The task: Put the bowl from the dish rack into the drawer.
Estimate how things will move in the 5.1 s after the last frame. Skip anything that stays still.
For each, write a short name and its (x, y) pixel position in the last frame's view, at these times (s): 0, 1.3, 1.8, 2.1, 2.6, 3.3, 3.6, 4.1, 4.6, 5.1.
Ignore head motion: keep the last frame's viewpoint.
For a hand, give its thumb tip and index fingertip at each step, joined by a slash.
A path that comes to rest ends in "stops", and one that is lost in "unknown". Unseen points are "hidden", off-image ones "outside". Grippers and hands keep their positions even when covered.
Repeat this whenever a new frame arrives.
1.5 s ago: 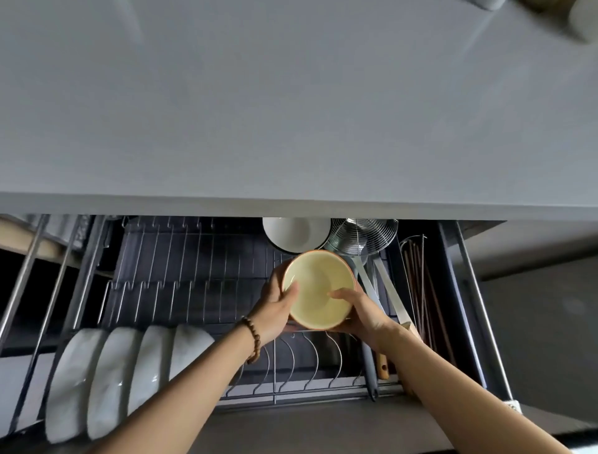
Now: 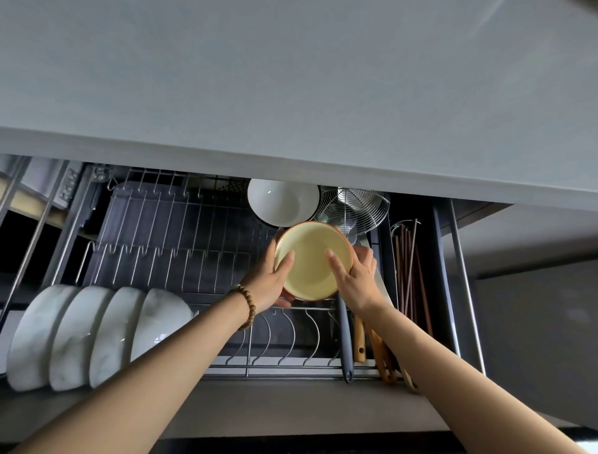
yellow cartoon bowl: (313, 261) (239, 331) (224, 336) (215, 338) (220, 342) stops
small white bowl: hidden (306, 263) (306, 263) (306, 263) (306, 263) (309, 263) (308, 255) (273, 300) (268, 347) (257, 338)
left hand: (296, 252)/(280, 231) (165, 287)/(186, 299) (138, 287)/(177, 298) (136, 287)/(177, 299) (174, 260)/(187, 275) (286, 261)/(279, 241) (278, 259)/(276, 233) (242, 293)/(251, 270) (218, 338)/(224, 296) (213, 334)/(221, 297)
right hand: (327, 249)/(335, 228) (228, 316)/(244, 292) (200, 315)/(227, 299) (195, 319)/(223, 301) (235, 290)/(233, 289) (330, 272)/(338, 251) (330, 263)/(334, 241) (292, 293)/(295, 266) (256, 338)/(275, 302) (239, 323)/(266, 296)

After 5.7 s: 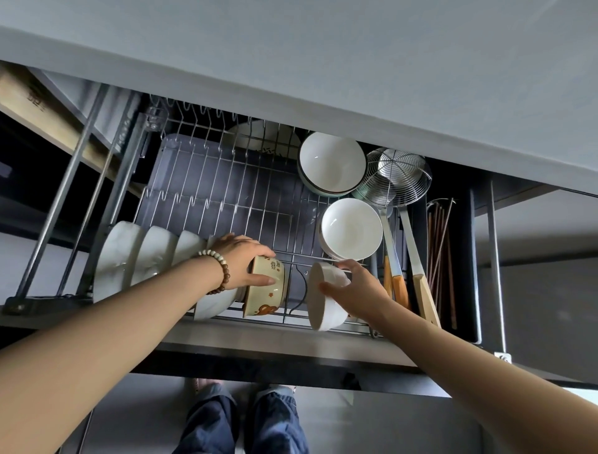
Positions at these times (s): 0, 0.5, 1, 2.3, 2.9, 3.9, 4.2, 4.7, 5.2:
small white bowl: (327, 296) (312, 290) (314, 293) stops
small white bowl: (350, 228) (350, 228) (350, 228) (385, 295) (355, 297) (341, 295) stops
small white bowl: hidden hidden hidden (351, 231) (351, 231) (349, 230) (353, 230) (403, 262) (384, 291)
left hand: (277, 278)/(276, 252) (283, 276)/(280, 255) (310, 232)/(299, 215) (332, 255)/(328, 242) (322, 261)/(319, 259) (330, 228)/(312, 220) (324, 237)/(320, 226) (356, 244)/(354, 238) (340, 286)/(332, 256)
right hand: (319, 282)/(335, 260) (302, 277)/(321, 262) (362, 248)/(369, 250) (389, 280)/(393, 263) (343, 276)/(364, 265) (359, 244)/(372, 238) (369, 237)/(379, 232) (417, 260)/(426, 246) (370, 277)/(387, 256)

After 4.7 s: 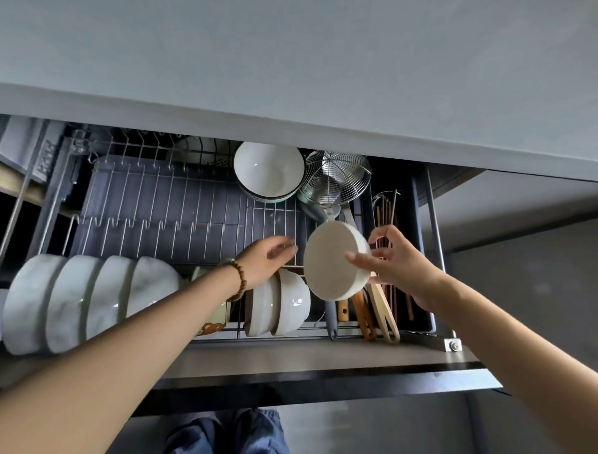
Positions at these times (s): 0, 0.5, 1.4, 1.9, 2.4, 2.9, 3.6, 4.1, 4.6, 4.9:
small white bowl: (262, 304) (263, 305) (263, 303) (262, 302) (255, 296) (241, 296) (246, 300) (255, 299) (256, 301) (263, 300)
small white bowl: (335, 261) (327, 293) (327, 301) (334, 289) stops
left hand: (296, 248)/(298, 242) (286, 293)/(281, 262) (279, 279)/(269, 257) (268, 293)/(254, 285) (248, 283)/(251, 282) (237, 282)/(240, 281) (246, 282)/(247, 282) (253, 284)/(256, 282) (251, 281)/(256, 280) (263, 278)/(267, 279)
right hand: (349, 257)/(362, 242) (312, 280)/(332, 256) (312, 284)/(329, 262) (325, 276)/(335, 248) (322, 277)/(332, 248) (323, 275)/(334, 248) (325, 276)/(335, 247) stops

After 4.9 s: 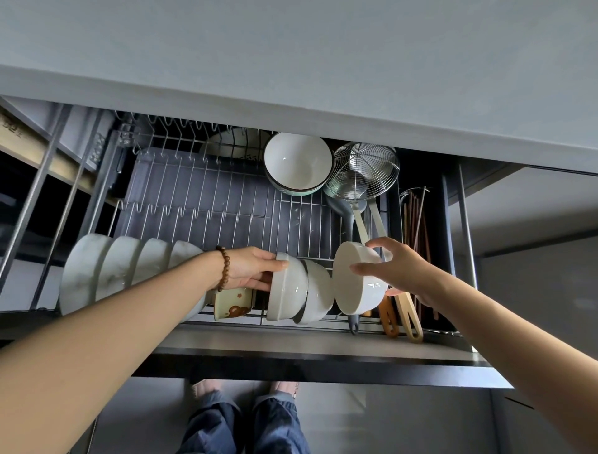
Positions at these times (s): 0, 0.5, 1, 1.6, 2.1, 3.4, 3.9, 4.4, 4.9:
yellow cartoon bowl: (234, 299) (234, 299) (234, 299) (234, 299) (233, 287) (182, 212) (174, 212) (180, 209) (215, 243)
small white bowl: (288, 286) (286, 288) (263, 296) stops
small white bowl: (359, 278) (358, 278) (362, 271) (265, 254) (273, 254) (227, 278) (211, 283) (202, 283) (170, 288)
left hand: (288, 266)/(292, 267) (286, 275)/(290, 276) (276, 251)/(271, 260) (214, 242)/(216, 236) (242, 266)/(239, 276) (174, 181)/(181, 186) (169, 180)/(178, 185) (174, 178)/(183, 184) (228, 212)/(228, 222)
right hand: (353, 267)/(362, 241) (353, 267)/(361, 243) (359, 261)/(365, 236) (270, 239)/(280, 212) (281, 244)/(292, 218) (217, 264)/(242, 243) (197, 267)/(230, 250) (199, 265)/(221, 256) (211, 260)/(230, 198)

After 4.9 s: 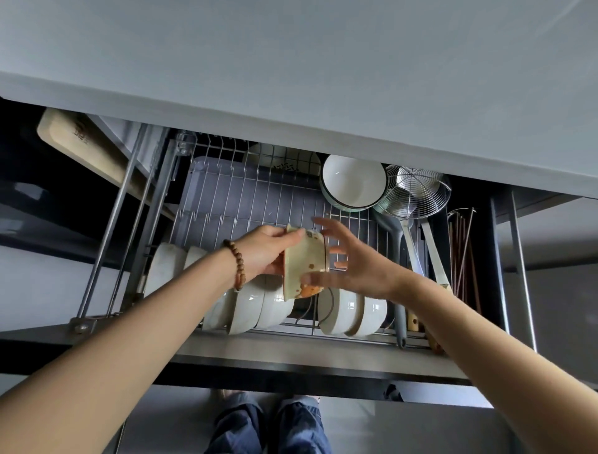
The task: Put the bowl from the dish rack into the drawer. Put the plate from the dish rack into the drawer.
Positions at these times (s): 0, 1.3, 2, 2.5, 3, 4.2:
yellow cartoon bowl: (305, 264) (300, 302) (296, 300) (297, 299) (299, 305) hidden
left hand: (305, 231)/(304, 240) (300, 296)/(306, 298) (284, 288)/(286, 284) (279, 280)/(281, 250) (302, 258)/(285, 214) unknown
right hand: (303, 280)/(308, 218) (297, 330)/(289, 258) (292, 329)/(285, 258) (294, 322)/(293, 258) (330, 269)/(340, 235) unknown

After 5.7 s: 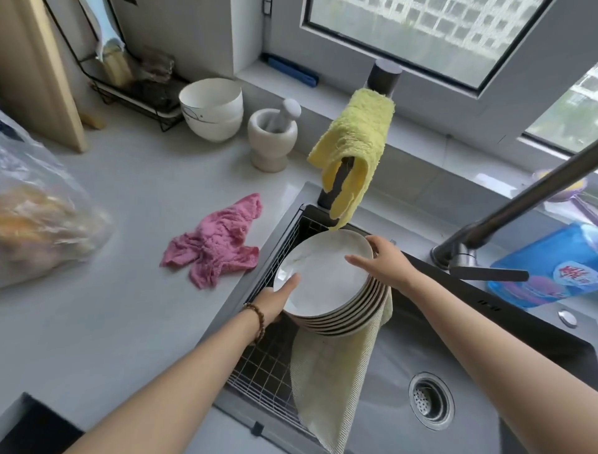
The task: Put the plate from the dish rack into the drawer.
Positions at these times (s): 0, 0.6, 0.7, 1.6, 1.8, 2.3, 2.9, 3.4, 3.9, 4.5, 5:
white marbled plate: (323, 272) (321, 273) (322, 272) (328, 269) (333, 265) (313, 294) hidden hidden hidden hidden hidden
left hand: (303, 268)/(295, 297) (307, 273)/(282, 284) (303, 271)/(280, 285) (305, 267)/(282, 270) (312, 257)/(284, 255) (284, 286)/(246, 262) outside unknown
right hand: (344, 255)/(361, 237) (334, 245)/(345, 235) (333, 242)/(346, 232) (354, 239)/(355, 227) (364, 240)/(366, 225) (357, 264)/(368, 241) outside/(45, 439) unknown

